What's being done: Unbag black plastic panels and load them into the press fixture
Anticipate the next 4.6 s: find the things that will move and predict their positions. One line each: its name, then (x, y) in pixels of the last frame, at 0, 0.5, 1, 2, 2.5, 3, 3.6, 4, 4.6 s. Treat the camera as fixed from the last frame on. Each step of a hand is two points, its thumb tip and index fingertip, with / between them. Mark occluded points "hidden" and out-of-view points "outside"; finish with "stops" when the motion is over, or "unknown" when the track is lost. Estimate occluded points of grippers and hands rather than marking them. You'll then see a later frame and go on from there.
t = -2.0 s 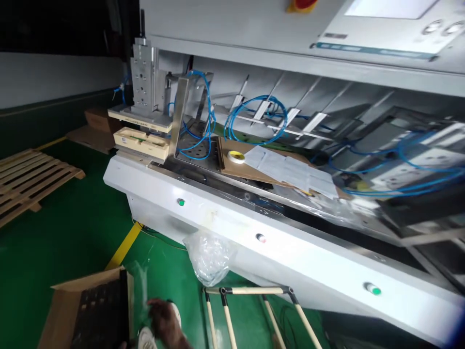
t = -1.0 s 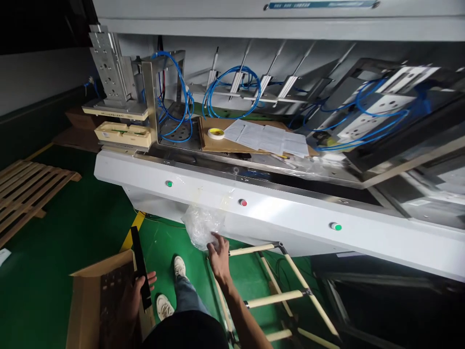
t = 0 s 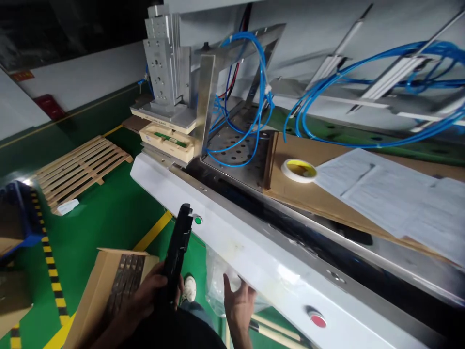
black plastic switch panel: (177, 254) (163, 212) (161, 182) (169, 140) (176, 137) (174, 137) (171, 141) stops
left hand: (167, 274)/(178, 266) (174, 225)/(166, 221) (163, 184)/(166, 188) (148, 142)/(152, 144) (158, 129)/(162, 126) (158, 132)/(161, 130) (151, 153)/(152, 147) (182, 224)/(192, 220) (198, 247)/(198, 230)
right hand: (225, 272)/(236, 272) (229, 288)/(242, 278) (171, 213)/(187, 195) (175, 147)/(180, 135) (179, 139)/(188, 142) unknown

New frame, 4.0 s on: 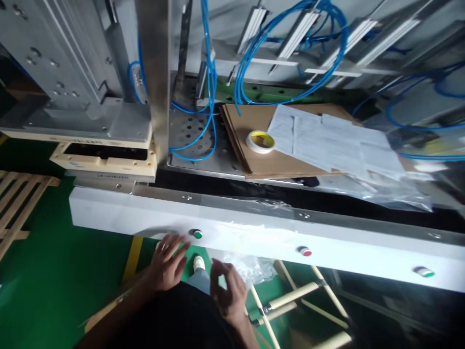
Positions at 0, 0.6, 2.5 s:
left hand: (182, 253)/(189, 243) (207, 263)/(202, 251) (240, 301)/(230, 309)
right hand: (217, 266)/(211, 259) (443, 296)/(451, 290) (214, 273)/(212, 260)

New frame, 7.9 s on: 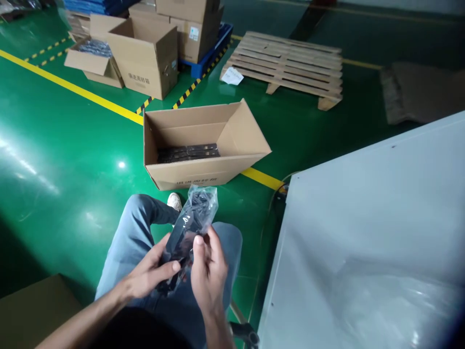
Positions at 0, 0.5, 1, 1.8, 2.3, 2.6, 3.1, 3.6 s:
black plastic switch panel: (186, 239) (167, 247) (163, 234) (140, 211) (150, 215) (161, 225) (173, 229) (161, 234)
clear plastic bag: (189, 234) (169, 243) (165, 231) (142, 208) (152, 212) (161, 220) (174, 225) (164, 229)
left hand: (177, 259)/(187, 240) (155, 259)/(173, 256) (147, 238)/(171, 239) (127, 229)/(152, 229) (138, 236)/(157, 230) (144, 250)/(166, 236) (159, 261)/(170, 240) (148, 245)/(161, 237)
right hand: (198, 235)/(200, 219) (186, 252)/(191, 242) (184, 250)/(182, 246) (167, 257)/(161, 258) (170, 254)/(163, 252) (172, 248)/(173, 239) (181, 245)/(176, 243) (184, 237)/(197, 221)

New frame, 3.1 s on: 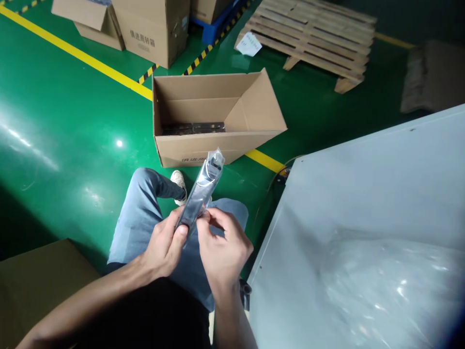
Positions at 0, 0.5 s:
black plastic switch panel: (198, 197) (184, 202)
clear plastic bag: (201, 193) (187, 198)
left hand: (187, 225)/(194, 207) (173, 211)/(181, 206)
right hand: (208, 212)/(203, 210) (212, 204)/(226, 189)

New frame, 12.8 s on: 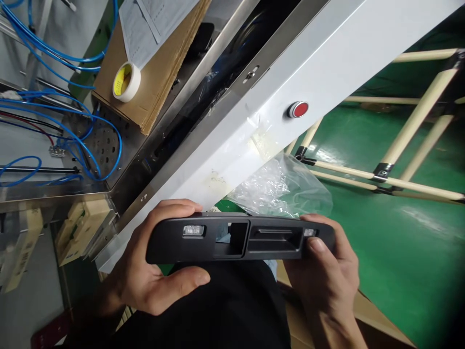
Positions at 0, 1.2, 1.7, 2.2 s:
black plastic switch panel: (243, 238) (242, 234) (249, 225) (249, 236)
left hand: (205, 276)/(193, 206) (200, 261)/(195, 206) (198, 241)/(192, 203) unknown
right hand: (303, 232)/(299, 218) (297, 226)/(293, 212) (305, 229)/(311, 211) (315, 231)/(334, 186)

